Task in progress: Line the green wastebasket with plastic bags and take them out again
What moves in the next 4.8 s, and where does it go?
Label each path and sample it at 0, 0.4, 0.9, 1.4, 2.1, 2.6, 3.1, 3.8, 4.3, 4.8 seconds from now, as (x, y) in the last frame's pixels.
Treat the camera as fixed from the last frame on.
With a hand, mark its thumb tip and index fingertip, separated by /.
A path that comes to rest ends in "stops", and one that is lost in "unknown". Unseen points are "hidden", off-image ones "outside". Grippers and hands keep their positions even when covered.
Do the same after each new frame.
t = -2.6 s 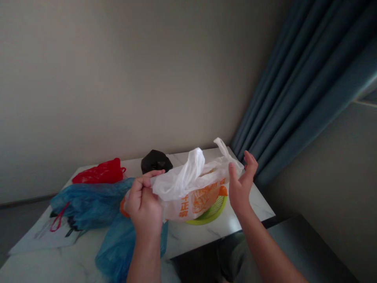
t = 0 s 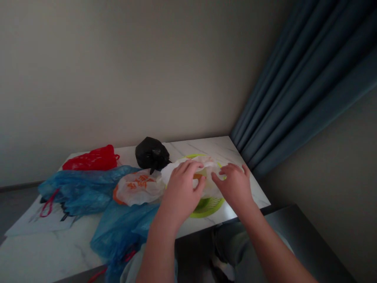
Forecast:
white plastic bag with orange print: (197, 177) (197, 179) (196, 179) (202, 181) (207, 185) (205, 187) (204, 188) (198, 172) (201, 171) (198, 174)
green wastebasket: (200, 190) (200, 190) (200, 190) (200, 190) (200, 190) (200, 190) (209, 197) (204, 177) stops
left hand: (197, 179)/(202, 168) (185, 184)/(183, 172) (180, 169)/(179, 169) (183, 168)/(183, 167) (187, 172)/(187, 166) (185, 165)/(182, 170) (183, 167)/(182, 169) (172, 166)/(172, 165) (184, 171)/(183, 163) (185, 204)/(190, 174)
right hand: (214, 174)/(218, 177) (210, 197)/(214, 180) (219, 178)/(213, 175) (218, 169)/(211, 168) (226, 164)/(220, 162) (226, 165)/(226, 169) (220, 170)/(222, 171) (221, 158)/(224, 156) (222, 164)/(223, 142) (219, 170)/(210, 150)

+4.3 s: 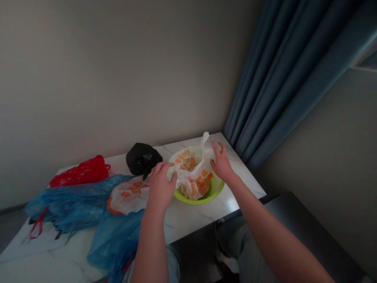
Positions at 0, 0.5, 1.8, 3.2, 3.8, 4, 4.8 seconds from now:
white plastic bag with orange print: (193, 171) (190, 174) (199, 158) stops
green wastebasket: (196, 176) (196, 176) (201, 164) (198, 163) (196, 160) stops
left hand: (174, 173)/(174, 165) (179, 206)/(182, 176) (181, 179)/(184, 176) (170, 175)/(171, 172) (177, 166)/(176, 162) stops
right hand: (213, 161)/(212, 140) (211, 167)/(200, 149) (223, 154)/(226, 154) unknown

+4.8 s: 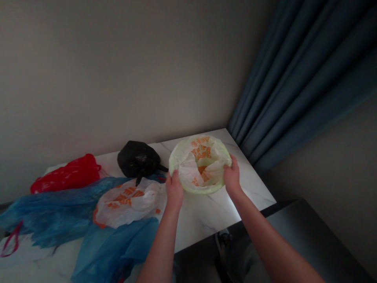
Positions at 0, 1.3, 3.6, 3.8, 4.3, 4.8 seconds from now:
white plastic bag with orange print: (200, 164) (200, 165) (203, 189) (204, 187) (202, 185) (201, 184)
green wastebasket: (200, 165) (200, 166) (203, 190) (204, 188) (202, 186) (201, 185)
left hand: (175, 170)/(177, 167) (177, 170)/(179, 167) (171, 174)/(177, 177) (173, 174)/(176, 174) (175, 175)/(171, 171) (173, 174)/(177, 171)
right hand: (225, 167)/(226, 154) (226, 169)/(226, 158) (228, 162)/(229, 167) (230, 162)/(234, 165) (232, 163)/(231, 164) (231, 160)/(228, 160)

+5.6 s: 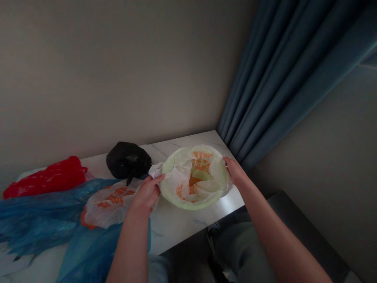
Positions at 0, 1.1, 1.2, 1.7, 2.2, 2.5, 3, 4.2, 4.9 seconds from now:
white plastic bag with orange print: (193, 177) (193, 174) (192, 174) (188, 169) (185, 170) (185, 169) (185, 170) (185, 173) (177, 171)
green wastebasket: (193, 178) (193, 176) (193, 176) (187, 171) (184, 171) (183, 171) (184, 173) (180, 188) (180, 188)
left hand: (167, 177)/(165, 167) (166, 173)/(166, 168) (165, 173)/(164, 167) (163, 172)/(162, 167) (160, 172)/(161, 166) (159, 172)/(159, 166) (159, 171)/(156, 167) (156, 170)/(154, 168) (135, 169)/(139, 161)
right hand: (222, 159)/(218, 160) (215, 166)/(216, 163) (214, 167)/(216, 162) (217, 161)/(213, 164) (215, 160)/(212, 166) (214, 158)/(209, 166) (212, 161)/(214, 166) (206, 157)/(203, 158) (193, 166)/(194, 155)

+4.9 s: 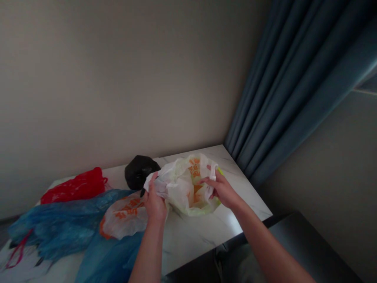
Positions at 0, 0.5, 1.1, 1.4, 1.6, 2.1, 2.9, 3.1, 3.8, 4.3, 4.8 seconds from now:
white plastic bag with orange print: (188, 184) (186, 186) (194, 190) (193, 189) (195, 187) (197, 179) (193, 187) (194, 184) (193, 185) (193, 186) (191, 188)
left hand: (153, 180)/(155, 173) (148, 184)/(157, 181) (156, 183)/(144, 175) (171, 186)/(146, 174) (170, 190)/(144, 174) (168, 188)/(144, 175) (184, 194)/(181, 180) (192, 192)/(193, 185) (189, 189)/(193, 184) (191, 189)/(192, 182) (189, 184)/(186, 178)
right hand: (204, 180)/(204, 169) (207, 169)/(203, 168) (230, 162)/(235, 155) (217, 168)/(225, 155) (224, 167)/(233, 155) (228, 166)/(234, 162) (203, 179)/(198, 169) (200, 176)/(193, 179) (194, 185)/(187, 185) (187, 185)/(188, 189) (191, 179)/(188, 187)

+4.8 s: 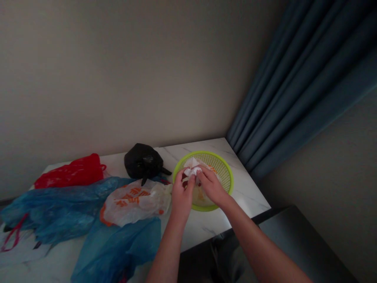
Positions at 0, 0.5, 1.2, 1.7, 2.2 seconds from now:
left hand: (194, 175)/(190, 169) (202, 184)/(195, 174) (190, 179)/(194, 175) (182, 178)/(184, 176) (177, 174)/(179, 170)
right hand: (196, 170)/(193, 178) (199, 166)/(199, 170) (202, 178)/(194, 173) (197, 178)/(190, 176) (209, 167)/(205, 171)

